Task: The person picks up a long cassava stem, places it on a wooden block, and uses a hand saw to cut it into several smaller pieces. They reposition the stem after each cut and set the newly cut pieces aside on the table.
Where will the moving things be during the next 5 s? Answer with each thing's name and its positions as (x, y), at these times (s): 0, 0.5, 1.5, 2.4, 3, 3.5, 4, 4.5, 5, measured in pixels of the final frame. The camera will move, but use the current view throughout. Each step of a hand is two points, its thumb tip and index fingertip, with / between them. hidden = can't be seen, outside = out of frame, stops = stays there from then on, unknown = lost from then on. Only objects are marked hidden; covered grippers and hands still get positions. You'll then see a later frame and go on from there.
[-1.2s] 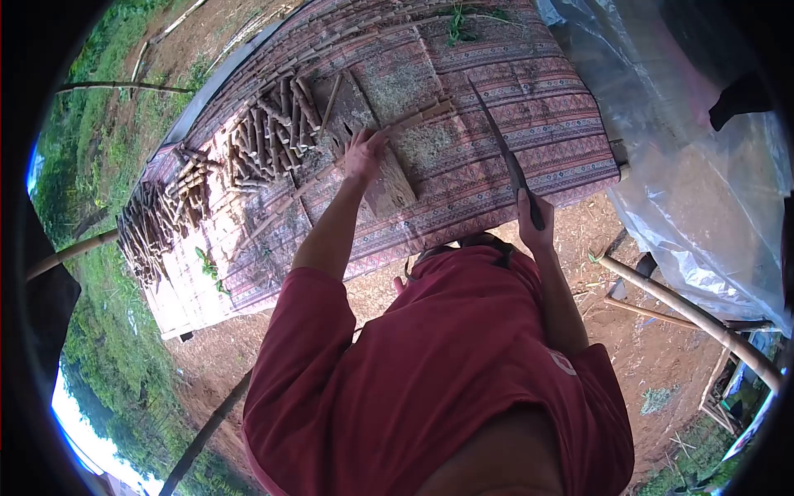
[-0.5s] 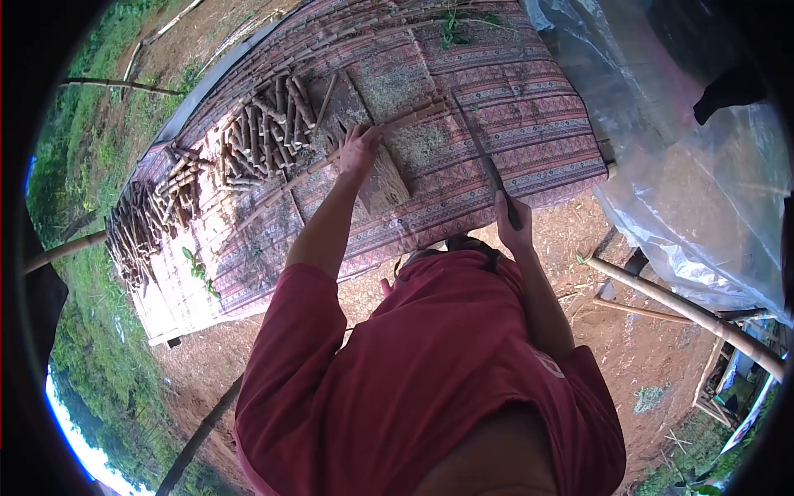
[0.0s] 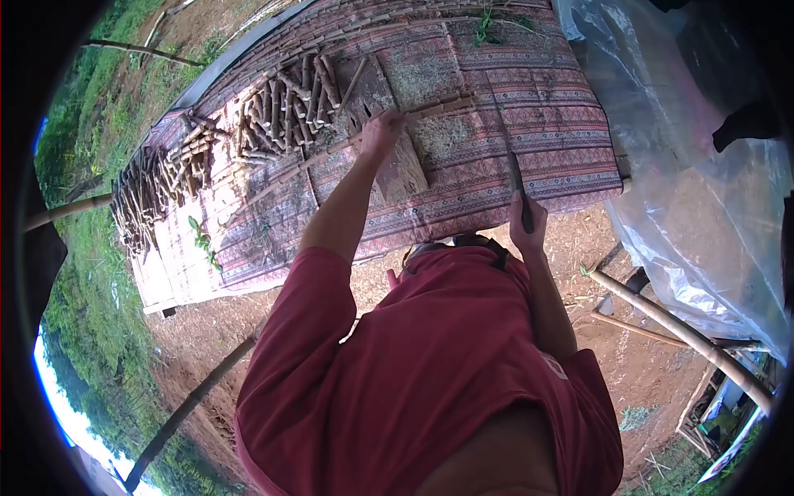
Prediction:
hand saw with black handle: (512, 164) (453, 155) (420, 161) (433, 175) (448, 183) (447, 180) (442, 173) (439, 156) (453, 158)
long cassava stem: (335, 148) (330, 151) (329, 151) (327, 152) (335, 154) (335, 154) (327, 164) (336, 144) (343, 143)
short cut cassava piece: hidden hidden hidden (437, 100) (433, 95) (364, 56) (327, 83) stops
left hand: (403, 122)/(401, 117) (402, 122)/(398, 113) (399, 124)/(399, 119) (404, 126)/(403, 118) (405, 107)/(403, 106) (343, 84)/(339, 84) (403, 138)/(401, 119) (398, 115)/(399, 102) (406, 108)/(402, 102)
right hand: (515, 194)/(514, 212) (465, 192)/(465, 210) (436, 206)/(439, 220) (450, 212)/(453, 226) (461, 221)/(461, 235) (460, 219)/(462, 234) (456, 211)/(457, 227) (454, 190)/(456, 208) (471, 196)/(470, 218)

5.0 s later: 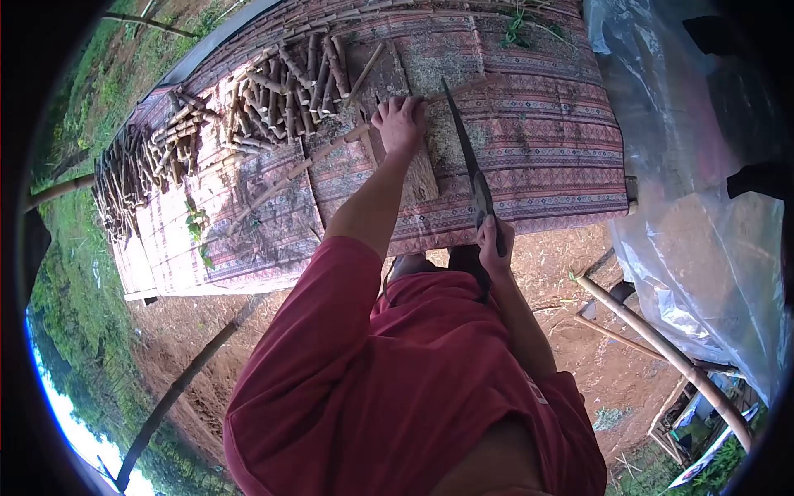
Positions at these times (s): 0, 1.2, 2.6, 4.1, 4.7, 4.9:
hand saw with black handle: (474, 171) (459, 172) (453, 172) (448, 179) (444, 168) (443, 161)
left hand: (424, 107)/(420, 99) (426, 107)/(419, 104) (423, 106)/(419, 105) (417, 104)/(411, 103) (418, 121)/(414, 110) (414, 124)/(416, 111)
right hand: (490, 215)/(484, 237) (471, 216)/(471, 233) (461, 212)/(457, 230) (456, 223)/(456, 240) (453, 206)/(454, 221) (452, 197)/(454, 215)

